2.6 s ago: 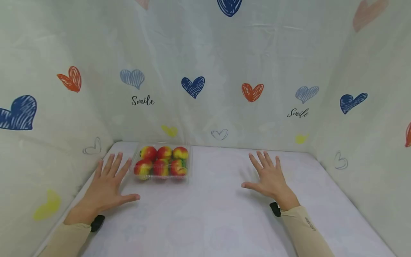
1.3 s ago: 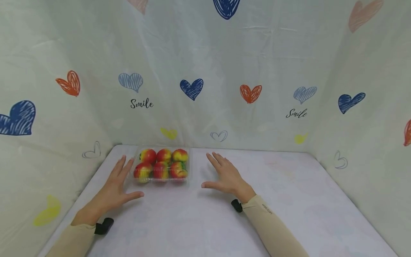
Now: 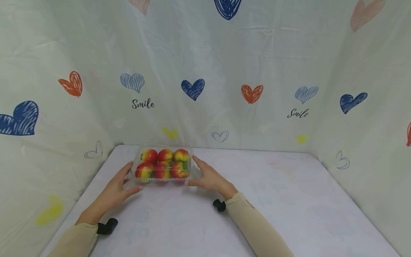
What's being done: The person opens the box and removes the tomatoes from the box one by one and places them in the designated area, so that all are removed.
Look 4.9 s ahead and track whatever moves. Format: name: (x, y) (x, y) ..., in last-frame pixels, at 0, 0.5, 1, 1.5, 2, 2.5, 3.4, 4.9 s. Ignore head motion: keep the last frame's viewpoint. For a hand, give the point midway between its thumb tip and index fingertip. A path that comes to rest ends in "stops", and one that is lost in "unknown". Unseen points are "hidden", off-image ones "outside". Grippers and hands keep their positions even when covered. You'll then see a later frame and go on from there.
clear plastic clamshell box of tomatoes: (163, 165) (163, 165) (165, 165) (168, 165) (175, 167) (181, 168) (194, 169) (204, 171)
left hand: (133, 176) (132, 174) (134, 174) (137, 177) (143, 178) (150, 179) (164, 179) (175, 181)
right hand: (186, 170) (184, 169) (186, 169) (190, 169) (197, 171) (203, 172) unknown

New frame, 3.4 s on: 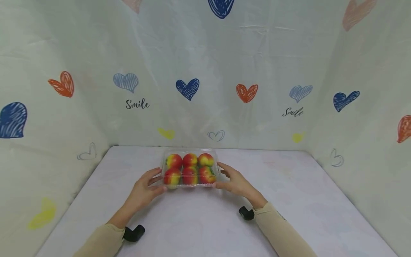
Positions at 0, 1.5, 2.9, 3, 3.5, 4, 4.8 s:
clear plastic clamshell box of tomatoes: (189, 169) (200, 171) stops
left hand: (160, 180) (171, 182) stops

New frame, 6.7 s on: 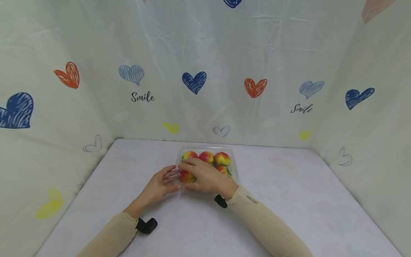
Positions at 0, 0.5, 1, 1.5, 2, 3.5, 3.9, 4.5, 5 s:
right hand: (178, 179) (178, 178) (178, 178) (178, 178) (176, 177) (177, 176) (176, 176) (179, 176) (188, 177)

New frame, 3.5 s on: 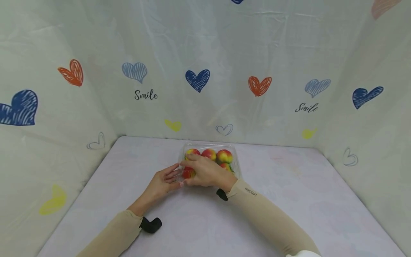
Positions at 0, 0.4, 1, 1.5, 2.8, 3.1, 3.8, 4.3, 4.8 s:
left hand: (178, 175) (178, 175) (179, 175) (178, 176) (178, 176) (178, 175) (187, 173) (205, 175) (223, 178)
right hand: (179, 175) (179, 174) (181, 174) (190, 175) (215, 177) (223, 177) (232, 175) (236, 174) (237, 175)

